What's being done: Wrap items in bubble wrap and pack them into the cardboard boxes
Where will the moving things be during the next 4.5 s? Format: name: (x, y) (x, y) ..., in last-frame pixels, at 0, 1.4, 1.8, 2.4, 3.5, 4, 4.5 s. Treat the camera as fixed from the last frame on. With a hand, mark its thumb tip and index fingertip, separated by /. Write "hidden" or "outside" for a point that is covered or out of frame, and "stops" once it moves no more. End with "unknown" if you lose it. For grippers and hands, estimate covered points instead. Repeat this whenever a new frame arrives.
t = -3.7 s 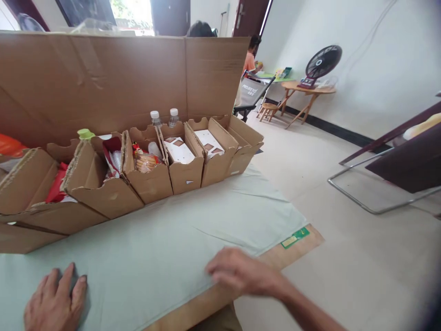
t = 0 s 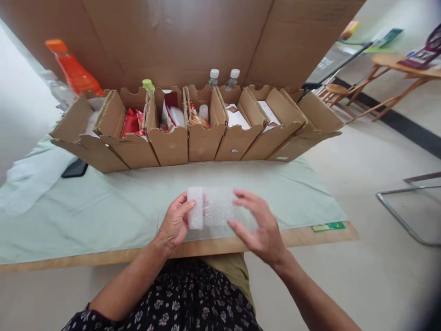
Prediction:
bubble wrap sheet: (210, 207) (215, 204) (217, 195) stops
curled bubble wrap piece: hidden hidden (280, 124) (190, 204) (194, 203) stops
left hand: (200, 199)/(199, 193) (187, 202)/(189, 197) (189, 200)/(192, 203) (189, 194)/(186, 196) (189, 195)/(186, 189) stops

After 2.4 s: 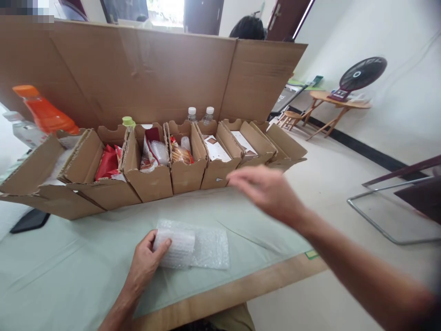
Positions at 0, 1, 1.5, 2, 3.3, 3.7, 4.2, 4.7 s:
rolled bubble wrap piece: (185, 144) (185, 144) (185, 144) (185, 144) (187, 145) (179, 183) (185, 235) (182, 239)
curled bubble wrap piece: (158, 151) (158, 151) (158, 151) (158, 151) (158, 151) (158, 151) (158, 151) (148, 135)
left hand: (173, 237)/(170, 237) (173, 237)/(170, 227) (173, 236)/(171, 226) (172, 236)/(171, 227) (170, 235)/(156, 217) (172, 249)/(173, 237) (173, 253)/(167, 221) (172, 253)/(174, 233)
right hand: (226, 181)/(221, 185) (191, 134)/(199, 133) (194, 131)/(201, 132) (196, 128)/(200, 124) (177, 137)/(179, 138) (187, 186)/(191, 190) (162, 144)/(165, 147) (161, 126)/(161, 129)

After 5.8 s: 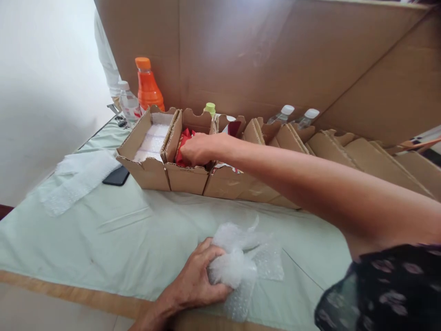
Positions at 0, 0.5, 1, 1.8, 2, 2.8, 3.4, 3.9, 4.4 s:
bubble wrap sheet: (265, 260) (265, 260) (265, 260) (265, 260) (265, 260) (265, 260) (265, 260) (67, 217) (90, 187)
curled bubble wrap piece: (236, 280) (233, 288) (234, 305) (235, 289) (235, 282) (236, 268) (231, 271) (35, 262) (78, 194)
rolled bubble wrap piece: hidden (240, 135) (235, 269) (235, 262) (236, 263) (232, 255) (226, 254) (29, 269) (108, 190)
long bubble wrap sheet: (154, 139) (154, 139) (154, 139) (154, 139) (154, 139) (150, 146) (131, 51) (259, 198) (237, 222)
left hand: (225, 286)/(230, 267) (219, 291)/(228, 272) (214, 298)/(231, 286) (217, 289)/(227, 275) (215, 290)/(226, 276) (227, 296)/(231, 270) (226, 286)/(225, 260) outside/(13, 256) (78, 188)/(72, 182)
right hand: (198, 161)/(194, 164) (268, 133)/(267, 141) unknown

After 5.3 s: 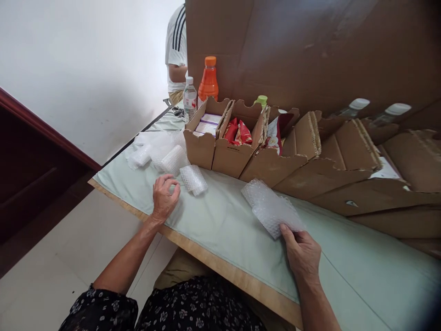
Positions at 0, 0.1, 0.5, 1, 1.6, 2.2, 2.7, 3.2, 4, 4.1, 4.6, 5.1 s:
rolled bubble wrap piece: (194, 179) (194, 179) (184, 183) (142, 169) (144, 176) stops
long bubble wrap sheet: (272, 208) (273, 208) (271, 209) (274, 208) (249, 236) (279, 235) (269, 232) (266, 236) stops
left hand: (179, 185)/(180, 187) (183, 183)/(180, 187) (177, 177)/(173, 181) (147, 179)/(131, 168) (233, 231)/(229, 230) (236, 216)/(231, 200) (249, 232)/(255, 219) (247, 235)/(252, 220) (213, 236)/(207, 211) (210, 237)/(205, 214) (194, 248)/(194, 226) (204, 220)/(204, 204)
right hand: (281, 224)/(280, 225) (280, 224)/(279, 225) (280, 224)/(279, 224) (281, 224)/(280, 224) (317, 257)/(291, 236) (321, 258)/(341, 249) (273, 238)/(273, 221) (340, 279)/(342, 265) (368, 326)/(392, 321) (369, 329)/(394, 324) outside (379, 292)/(390, 284)

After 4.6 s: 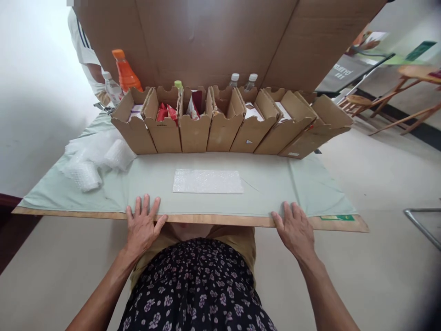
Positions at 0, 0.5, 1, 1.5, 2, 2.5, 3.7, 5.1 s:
cardboard file box: (321, 126) (321, 126) (321, 126) (322, 125) (326, 128) (316, 155) (281, 146) (281, 146)
long bubble wrap sheet: (207, 181) (207, 181) (207, 181) (207, 181) (207, 181) (207, 181) (207, 181) (207, 172)
left hand: (160, 216)/(157, 201) (163, 192)/(160, 180) (157, 200)/(153, 188) (157, 203)/(154, 188) (157, 203)/(154, 187) (155, 205)/(154, 188) (205, 194)/(206, 180) (174, 167)/(185, 160)
right hand: (277, 214)/(283, 205) (271, 185)/(276, 179) (312, 204)/(315, 203) (323, 133)/(330, 120) (322, 138)/(320, 136) (289, 148)/(291, 152) (237, 194)/(236, 182) (229, 195)/(216, 181)

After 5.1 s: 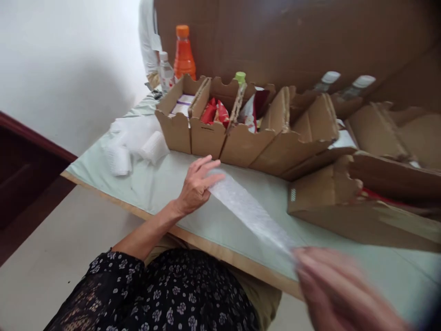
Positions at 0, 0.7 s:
long bubble wrap sheet: (249, 211) (228, 211)
left hand: (207, 182)/(222, 178) (214, 240)/(218, 234)
right hand: (279, 270)/(271, 254) (241, 244)/(235, 238)

